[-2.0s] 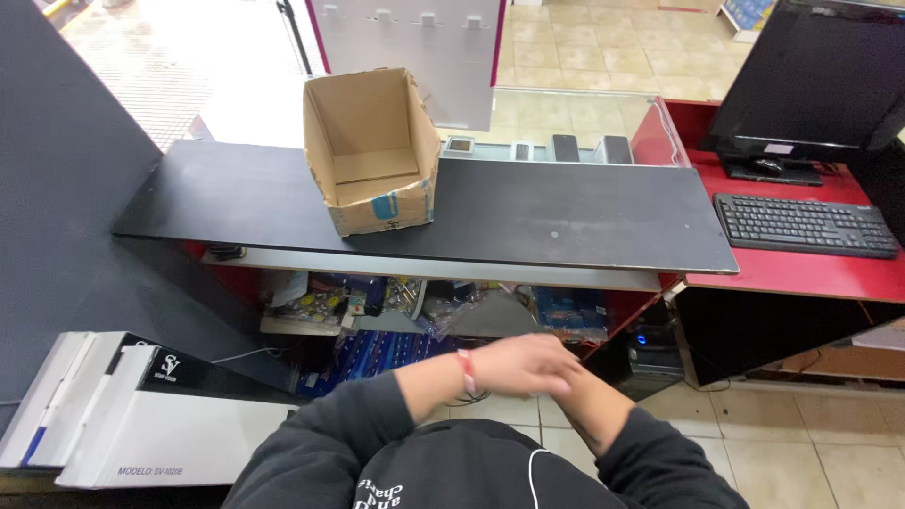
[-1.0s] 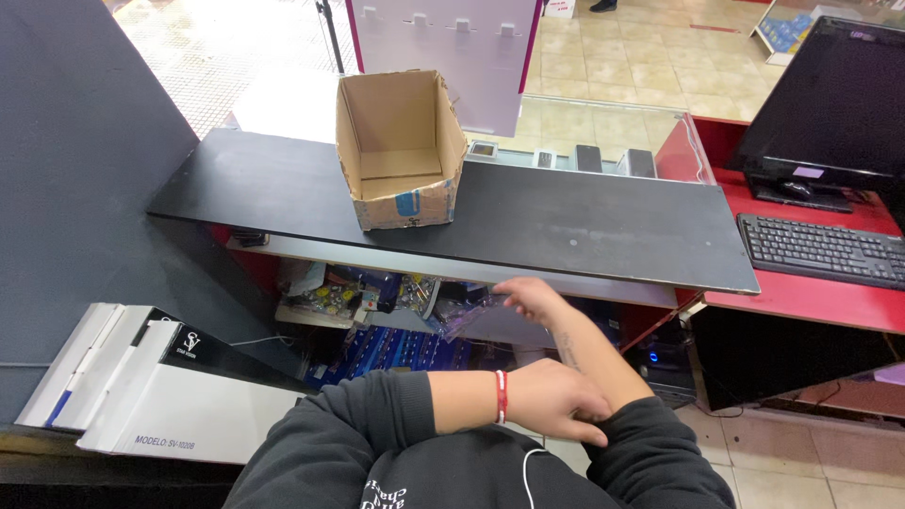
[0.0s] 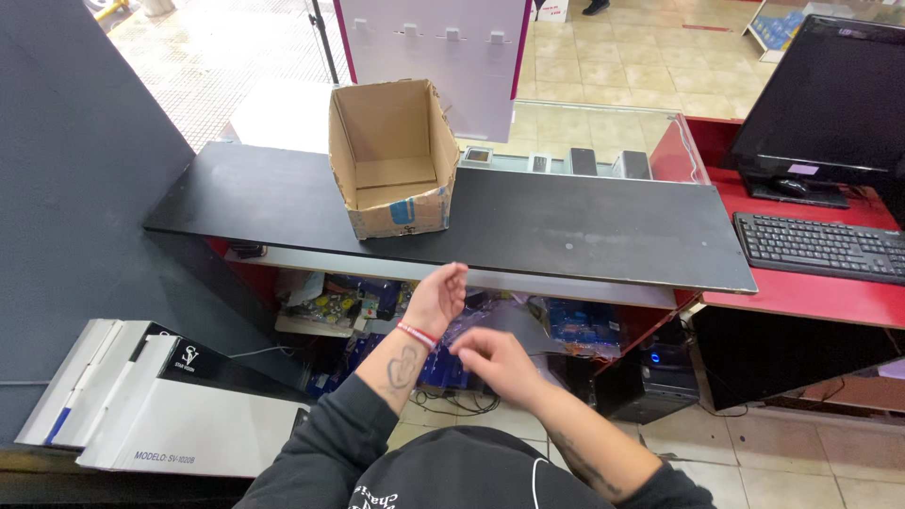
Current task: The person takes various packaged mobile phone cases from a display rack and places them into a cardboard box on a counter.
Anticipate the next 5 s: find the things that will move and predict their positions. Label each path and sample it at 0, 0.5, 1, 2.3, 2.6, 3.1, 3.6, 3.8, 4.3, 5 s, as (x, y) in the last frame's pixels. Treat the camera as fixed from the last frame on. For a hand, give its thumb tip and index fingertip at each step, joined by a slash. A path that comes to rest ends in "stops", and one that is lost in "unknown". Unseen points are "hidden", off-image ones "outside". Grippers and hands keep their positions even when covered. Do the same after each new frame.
packaged green armband phone case: hidden hidden hidden outside outside outside outside outside outside (392, 281)
left hand: (456, 265)/(466, 268) (375, 310)/(372, 329) (399, 308)/(409, 312) outside outside outside outside outside outside (367, 318)/(360, 321)
right hand: (459, 354)/(450, 349) (609, 345)/(597, 339) (602, 340)/(590, 334) (318, 483)/(308, 497) outside outside outside outside (240, 468)/(235, 465) (438, 269)/(439, 238)

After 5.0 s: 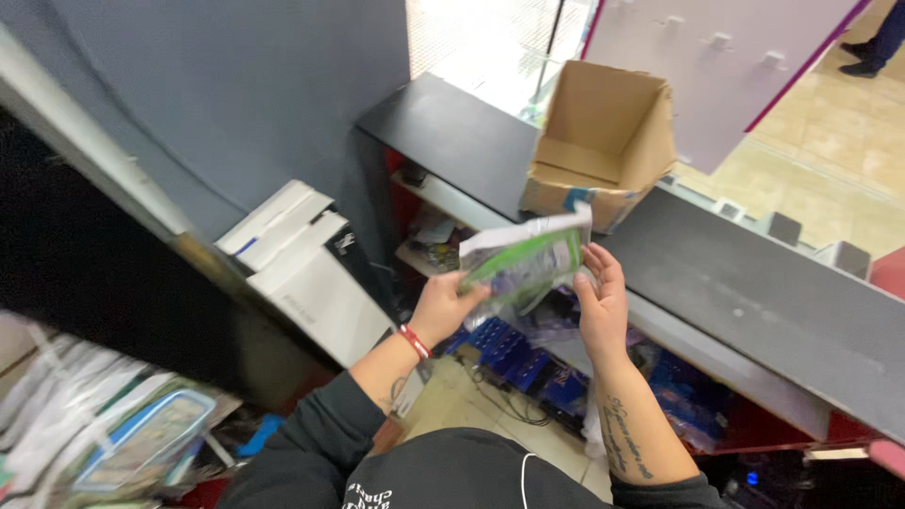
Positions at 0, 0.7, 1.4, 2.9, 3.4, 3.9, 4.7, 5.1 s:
open cardboard box: (598, 148) (594, 143) (597, 140) (609, 165) (606, 172) (611, 172) (619, 170) (612, 156)
packaged green armband phone case: (526, 266) (611, 120) (608, 116) (591, 125) (584, 123) (581, 132) (588, 136) (592, 121)
left hand: (490, 289)/(482, 288) (568, 123)/(568, 114) (571, 96)/(595, 43) (568, 115)/(564, 111) (596, 122)/(567, 123) (578, 120)/(577, 78) (603, 107)/(603, 73) (582, 178)/(579, 180)
right hand: (577, 276)/(592, 247) (572, 188)/(574, 168) (574, 189)/(575, 203) (615, 199)/(610, 204) (645, 200)/(631, 209) (634, 205)/(624, 209) (624, 202)/(622, 198) (609, 203)/(604, 198)

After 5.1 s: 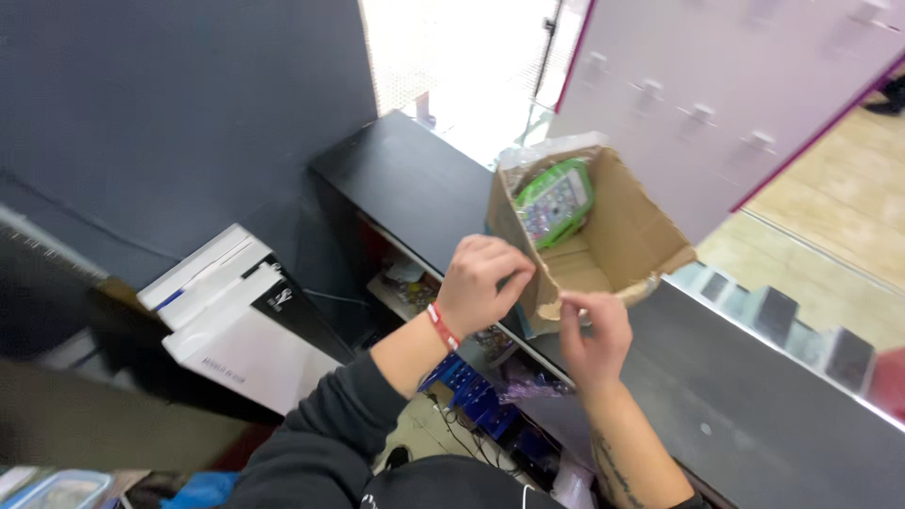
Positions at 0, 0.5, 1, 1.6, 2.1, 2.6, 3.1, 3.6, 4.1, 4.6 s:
packaged blue armband phone case: (59, 492) (59, 492) (59, 492) (36, 508) outside outside (256, 456) (526, 333) (700, 248) (578, 215)
left hand: (533, 274)/(530, 274) (331, 378)/(333, 379) outside outside outside outside (195, 482)/(190, 470) (457, 344)/(451, 326) (582, 238)/(574, 203) (534, 260)/(509, 190)
right hand: (565, 301)/(560, 296) (360, 368)/(351, 367) outside (1, 508)/outside outside outside (238, 457)/(214, 460) (555, 372)/(578, 353) (762, 294)/(815, 291) (623, 236)/(635, 211)

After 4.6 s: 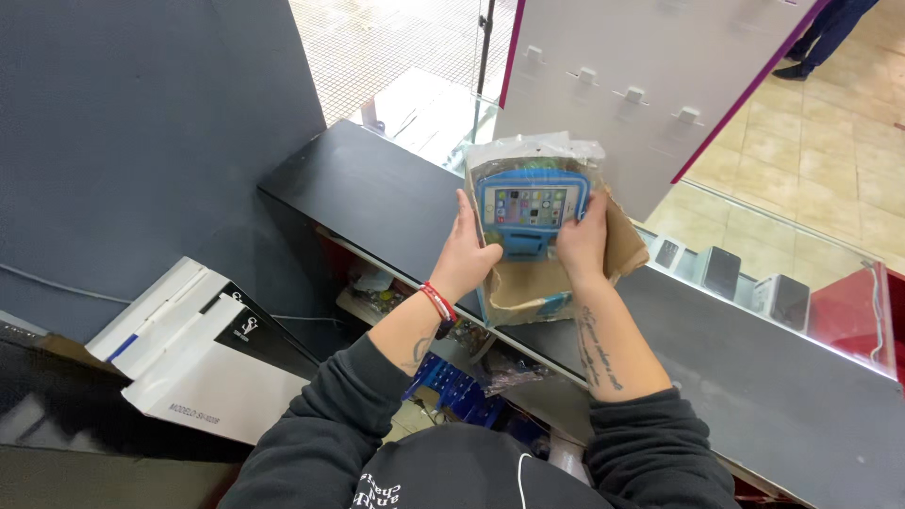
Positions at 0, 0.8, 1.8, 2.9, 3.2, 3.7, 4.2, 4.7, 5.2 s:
packaged blue armband phone case: (530, 206) (556, 208) (562, 197) (563, 170) stops
left hand: (493, 257)/(460, 191) (485, 235)/(496, 179) (516, 246)/(529, 206) (366, 401)/(379, 401) outside outside outside outside outside
right hand: (574, 222)/(581, 197) (503, 258)/(518, 235) (520, 255)/(530, 217) (401, 391)/(388, 387) (266, 492)/(247, 497) outside outside outside outside

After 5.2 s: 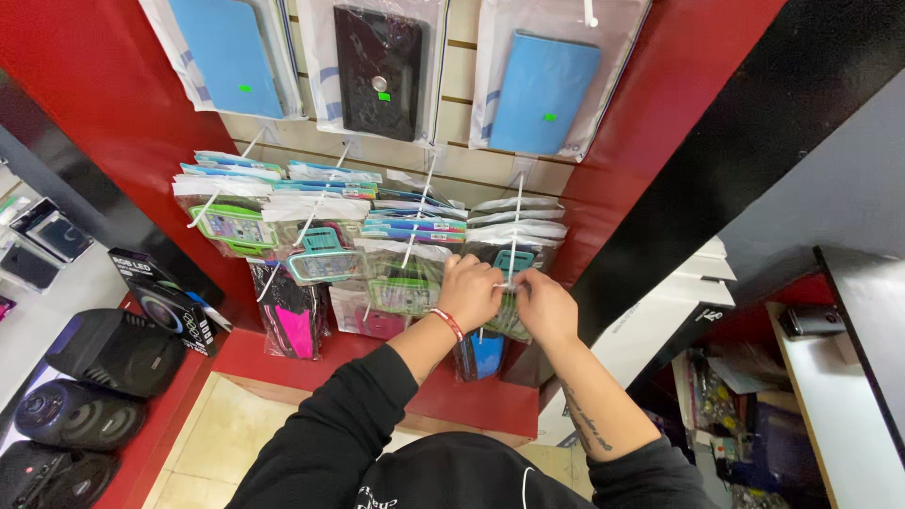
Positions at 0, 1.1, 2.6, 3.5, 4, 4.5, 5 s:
packaged green armband phone case: (506, 308) (702, 487) outside outside outside outside outside
left hand: (497, 289)/(494, 289) (694, 442)/(705, 450) outside outside outside outside (774, 465)/(783, 468)
right hand: (519, 290)/(517, 285) outside outside outside outside outside (820, 481)/(801, 469)

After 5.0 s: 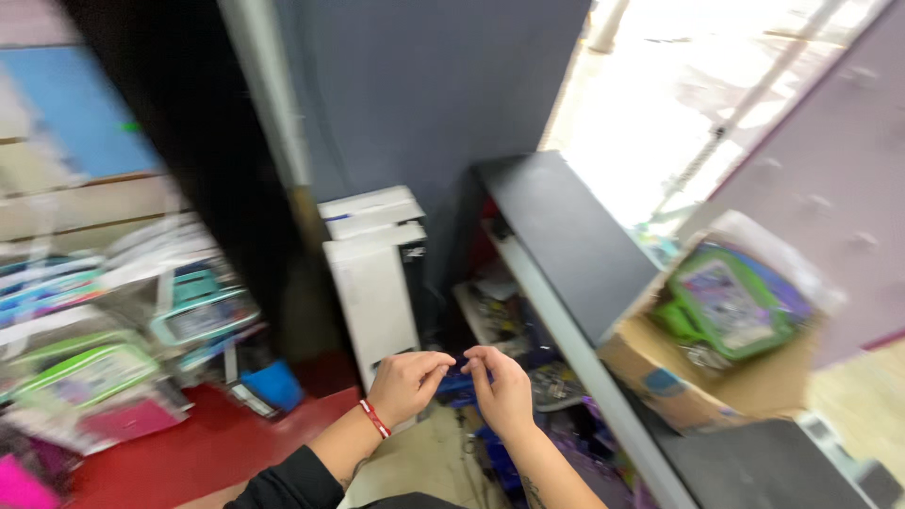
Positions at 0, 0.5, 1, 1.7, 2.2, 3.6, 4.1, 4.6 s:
packaged teal armband phone case: (205, 315) (205, 315) (205, 315) (193, 316) (201, 345) (405, 419) (617, 437) (754, 364)
left hand: (444, 366)/(453, 364) (191, 418)/(201, 423) (114, 385)/(129, 378) (166, 293)/(168, 276) (157, 327)/(169, 321) (381, 385)/(384, 383) (620, 400)/(618, 397) (749, 329)/(776, 317)
right hand: (476, 359)/(467, 356) (245, 406)/(238, 405) (158, 365)/(147, 354) (170, 307)/(172, 265) (187, 319)/(179, 309) (402, 416)/(416, 409) (641, 446)/(671, 435) (800, 383)/(833, 378)

